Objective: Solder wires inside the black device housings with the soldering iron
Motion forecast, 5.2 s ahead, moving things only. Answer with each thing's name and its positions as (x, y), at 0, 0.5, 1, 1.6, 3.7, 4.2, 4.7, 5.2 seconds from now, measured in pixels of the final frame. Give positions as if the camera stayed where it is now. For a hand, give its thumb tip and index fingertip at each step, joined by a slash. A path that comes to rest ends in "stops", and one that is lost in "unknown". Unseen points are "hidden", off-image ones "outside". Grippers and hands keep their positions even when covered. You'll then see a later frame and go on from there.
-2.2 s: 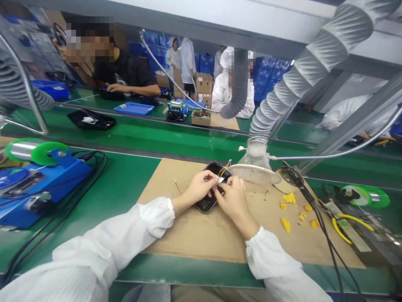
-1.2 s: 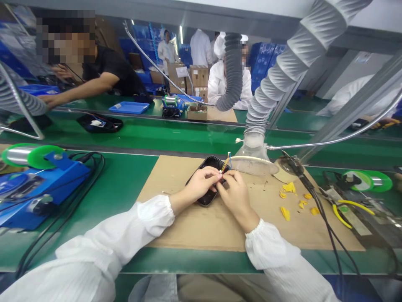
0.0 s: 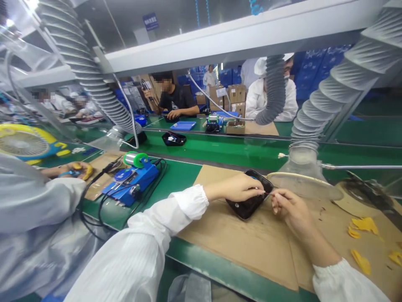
black device housing: (249, 196) (263, 199) (263, 199) (284, 224) (288, 220) (288, 229) (280, 227) (283, 227)
black soldering iron: (376, 195) (376, 195) (376, 195) (376, 195) (376, 195) outside outside outside
left hand: (262, 194)/(261, 199) (315, 223)/(315, 235) (313, 217)/(314, 222) (302, 207)/(294, 216) (287, 196)/(283, 195) (301, 206)/(293, 204) (288, 202)/(286, 206) (288, 202)/(296, 209)

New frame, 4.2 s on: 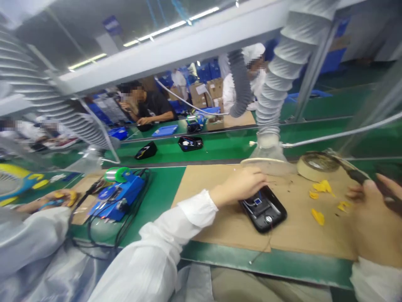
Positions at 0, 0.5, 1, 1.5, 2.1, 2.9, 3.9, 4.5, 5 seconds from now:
black device housing: (261, 206) (256, 205) (257, 205) (258, 204) (256, 206) stops
black soldering iron: (371, 182) (383, 200) (333, 209) (342, 220) (332, 227) (321, 227) (292, 220) stops
left hand: (266, 184)/(262, 183) (257, 183)/(257, 187) (255, 183)/(263, 187) (258, 193)/(255, 196) (258, 188)/(256, 191) (257, 188)/(251, 191) stops
right hand: (367, 184)/(376, 174) (374, 206)/(391, 196) (341, 233)/(347, 223) (335, 235)/(345, 220) (317, 224)/(322, 215) (301, 231)/(304, 218) (279, 222)/(279, 209) (279, 224)/(279, 213) (280, 224)/(279, 213)

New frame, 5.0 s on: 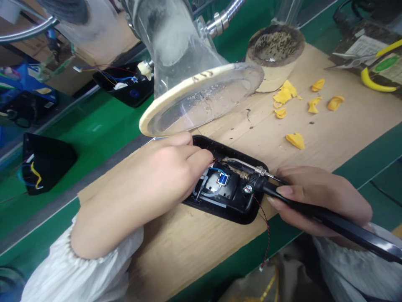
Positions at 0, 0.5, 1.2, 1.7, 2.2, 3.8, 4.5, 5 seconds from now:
black device housing: (226, 180) (226, 181) (226, 181) (226, 182) (226, 182) (228, 183) (233, 185) (234, 186)
black soldering iron: (309, 208) (307, 210) (309, 212) (322, 212) (336, 209) (342, 212) (341, 214) (340, 215)
left hand: (210, 166)/(204, 170) (208, 165)/(205, 170) (208, 166)/(206, 166) (206, 166)/(206, 164) (208, 166)/(207, 165) (211, 169)/(213, 169) (230, 171)/(227, 171) (232, 172)/(227, 172)
right hand: (273, 198)/(277, 201) (271, 196)/(273, 201) (273, 198)/(278, 202) (286, 200)/(301, 206) (290, 195)/(306, 195) (299, 197)/(321, 198) unknown

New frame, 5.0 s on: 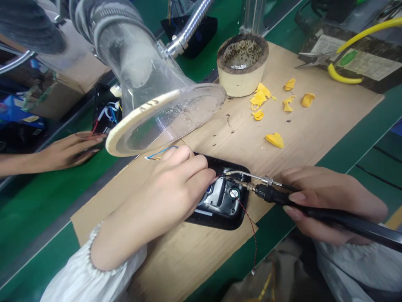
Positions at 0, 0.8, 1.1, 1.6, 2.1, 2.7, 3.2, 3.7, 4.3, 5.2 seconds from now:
black device housing: (217, 193) (217, 193) (216, 193) (217, 193) (216, 194) (217, 193) (217, 194) (215, 192) (195, 179) (186, 193)
black soldering iron: (314, 211) (315, 211) (314, 211) (316, 212) (317, 212) (321, 213) (321, 211) (335, 201) (303, 161) (323, 71)
left hand: (212, 180)/(210, 179) (212, 180)/(210, 182) (212, 180)/(210, 182) (211, 180)/(210, 182) (212, 180)/(210, 181) (213, 181)/(213, 179) (215, 182)/(213, 181) (210, 170)/(209, 171) (183, 197)/(188, 203) (189, 227)/(166, 233)
right hand: (284, 205)/(294, 219) (286, 205)/(291, 206) (284, 205)/(289, 204) (285, 204)/(290, 208) (286, 205)/(293, 207) (287, 205)/(294, 208) (288, 203)/(294, 208) (306, 190)/(320, 182) (284, 161)/(278, 142) (306, 69)/(307, 48)

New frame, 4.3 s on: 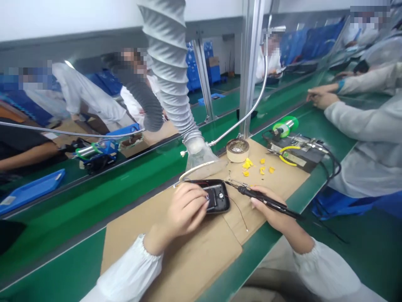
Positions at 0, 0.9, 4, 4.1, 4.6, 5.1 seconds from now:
black device housing: (209, 197) (198, 213) (172, 227) (179, 238) (181, 246) (181, 246)
black soldering iron: (264, 199) (268, 159) (259, 154) (262, 157) (263, 160) (262, 162)
left hand: (203, 203)/(207, 203) (196, 236)/(181, 238) (162, 275)/(151, 253) (168, 291)/(160, 261) (178, 209)/(175, 197) (194, 192)/(197, 198)
right hand: (254, 197)/(252, 188) (260, 158)/(261, 150) (254, 159)/(257, 150) (254, 159)/(257, 150) (251, 159)/(254, 152) (253, 159)/(253, 152)

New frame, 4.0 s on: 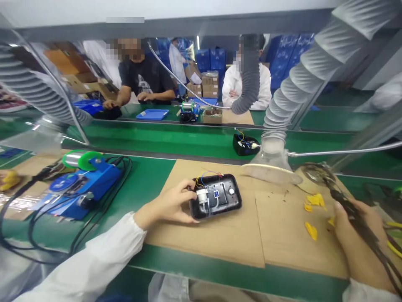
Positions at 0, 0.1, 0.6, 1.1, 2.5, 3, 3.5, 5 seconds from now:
black device housing: (215, 195) (217, 208) (219, 215) (219, 215) (219, 215) (219, 215) (219, 215) (222, 221)
black soldering iron: (345, 204) (348, 210) (347, 215) (344, 215) (279, 253) (271, 269) (260, 243) hidden
left hand: (196, 220)/(197, 200) (196, 233)/(199, 210) (229, 187)/(229, 176) (267, 188)/(259, 193) (246, 241)/(251, 249) (250, 261)/(253, 270) unknown
right hand: (336, 205)/(345, 198) (334, 204)/(344, 198) (329, 201)/(336, 196) (333, 203)/(337, 197) (252, 257)/(267, 259) (253, 270)/(259, 276) (257, 266)/(258, 262) unknown

